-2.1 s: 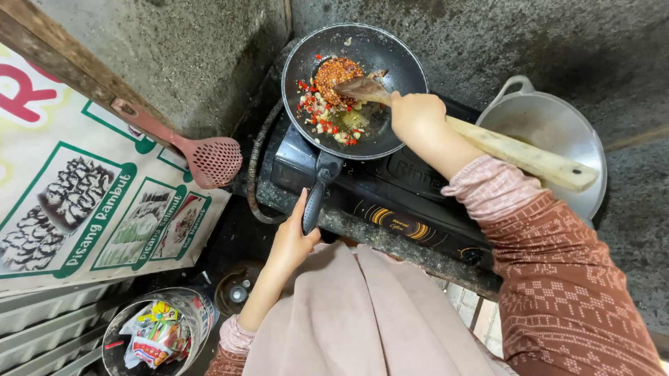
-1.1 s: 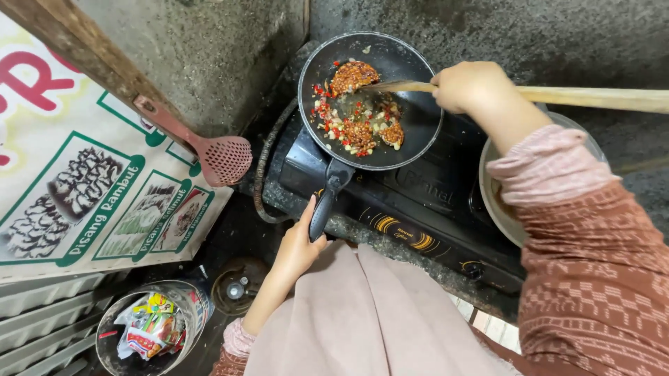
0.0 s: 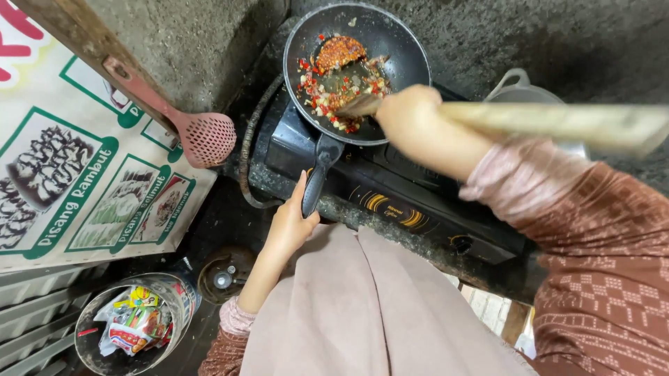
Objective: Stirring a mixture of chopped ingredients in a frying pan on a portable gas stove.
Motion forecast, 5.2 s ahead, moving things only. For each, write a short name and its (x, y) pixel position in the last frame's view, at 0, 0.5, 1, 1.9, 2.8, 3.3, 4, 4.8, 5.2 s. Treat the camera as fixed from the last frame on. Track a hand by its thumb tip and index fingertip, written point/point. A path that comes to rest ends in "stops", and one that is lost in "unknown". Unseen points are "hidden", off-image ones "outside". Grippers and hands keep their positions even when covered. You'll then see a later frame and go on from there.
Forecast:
long wooden spatula: (486, 117) (514, 80) (469, 56) (502, 57) (419, 89) (432, 70) (458, 84) (532, 79) (497, 121)
right hand: (403, 126)/(396, 121) (424, 76)/(419, 74) (396, 42)/(399, 39) (429, 41)/(432, 48) (379, 75)/(376, 64) (381, 59)/(380, 59) (406, 68)/(403, 69) (484, 83)/(478, 72) (429, 111)/(423, 101)

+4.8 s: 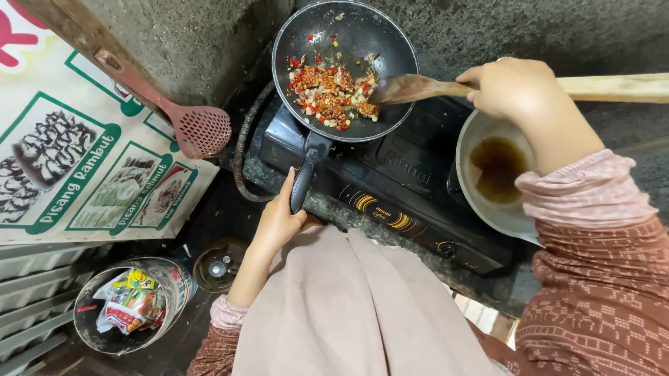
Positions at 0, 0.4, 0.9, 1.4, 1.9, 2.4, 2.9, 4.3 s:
long wooden spatula: (517, 90) (485, 130) (440, 115) (485, 140) (429, 109) (445, 131) (505, 114) (435, 142)
right hand: (470, 91)/(466, 80) (418, 116)/(415, 105) (404, 90)/(403, 80) (409, 132)/(404, 125) (399, 87)/(396, 80) (408, 109)/(406, 103) (433, 116)/(429, 108) (395, 123)/(388, 112)

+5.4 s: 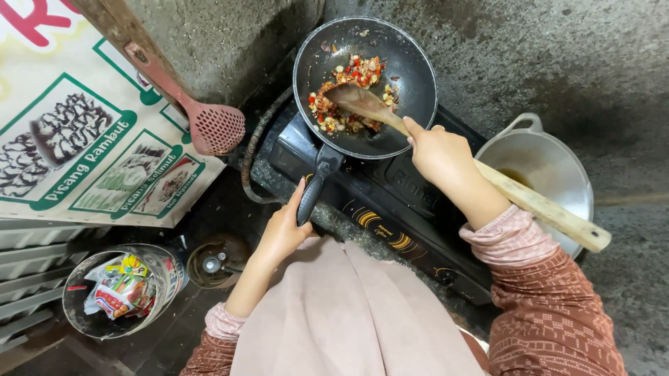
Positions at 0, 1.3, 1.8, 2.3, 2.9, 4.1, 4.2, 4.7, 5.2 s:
long wooden spatula: (465, 165) (490, 161) (459, 161) (461, 152) (487, 154) (523, 157) (537, 149) (454, 134) (484, 135)
right hand: (411, 139)/(408, 122) (413, 128)/(430, 118) (411, 135)/(403, 118) (392, 120)/(396, 116) (424, 129)/(419, 123) (449, 139)/(449, 131) (463, 139)/(464, 130) (422, 108)/(422, 95) (438, 104)/(438, 95)

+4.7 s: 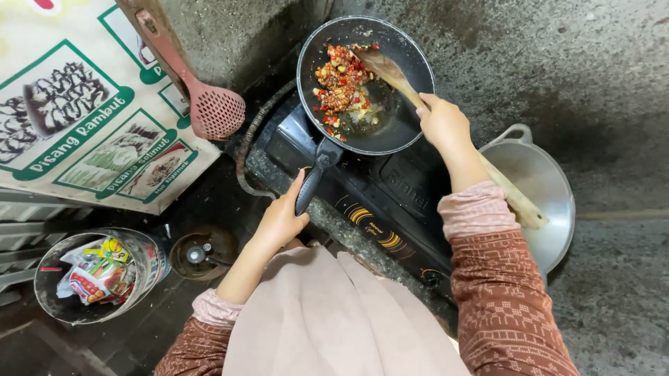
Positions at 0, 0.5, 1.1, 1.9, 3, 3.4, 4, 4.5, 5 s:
long wooden spatula: (450, 136) (478, 138) (453, 149) (437, 133) (457, 177) (473, 161) (428, 168) (425, 149) (426, 121)
right hand: (420, 108)/(421, 96) (436, 106)/(437, 97) (410, 124)/(408, 113) (413, 109)/(410, 97) (401, 154)/(395, 138) (420, 133)/(417, 113) (390, 133)/(379, 115) (383, 115)/(372, 102) (381, 94)/(376, 82)

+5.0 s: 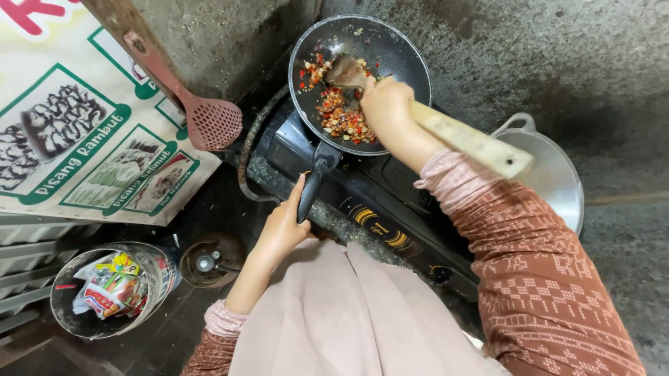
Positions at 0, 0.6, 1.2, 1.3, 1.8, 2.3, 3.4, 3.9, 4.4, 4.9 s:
long wooden spatula: (424, 117) (490, 127) (428, 107) (440, 100) (471, 112) (466, 114) (457, 89) (536, 125) (515, 147) (436, 136)
right hand: (376, 93)/(371, 81) (415, 106)/(414, 103) (372, 95)/(377, 102) (381, 90)/(386, 96) (400, 94)/(401, 90) (396, 97)/(398, 94) (394, 87)/(384, 89) (465, 134)/(465, 126) (438, 143)/(435, 135) (407, 111)/(404, 100)

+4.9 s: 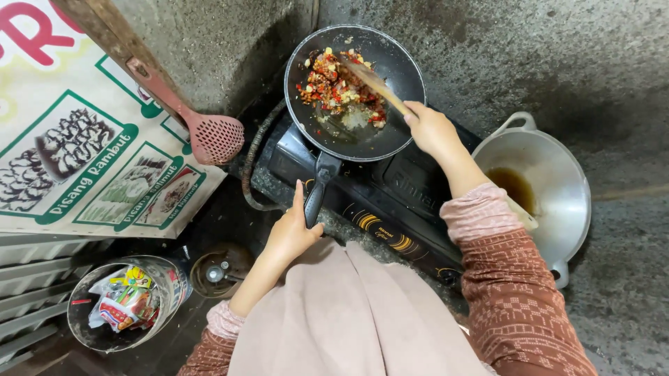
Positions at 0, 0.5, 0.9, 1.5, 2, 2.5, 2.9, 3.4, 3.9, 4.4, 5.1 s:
long wooden spatula: (437, 138) (537, 156) (510, 158) (539, 160) (455, 160) (440, 162) (490, 176) (494, 164) (451, 148) (488, 126) (458, 147)
black frying pan: (355, 93) (355, 95) (371, 107) stops
right hand: (407, 115)/(404, 104) (468, 140)/(464, 131) (447, 131)/(444, 125) (462, 141)/(457, 130) (422, 133)/(421, 120) (399, 144)/(397, 127) (429, 152)/(424, 142) (438, 134)/(437, 119) (404, 115)/(412, 111) (431, 98)/(426, 91) (410, 123)/(410, 113)

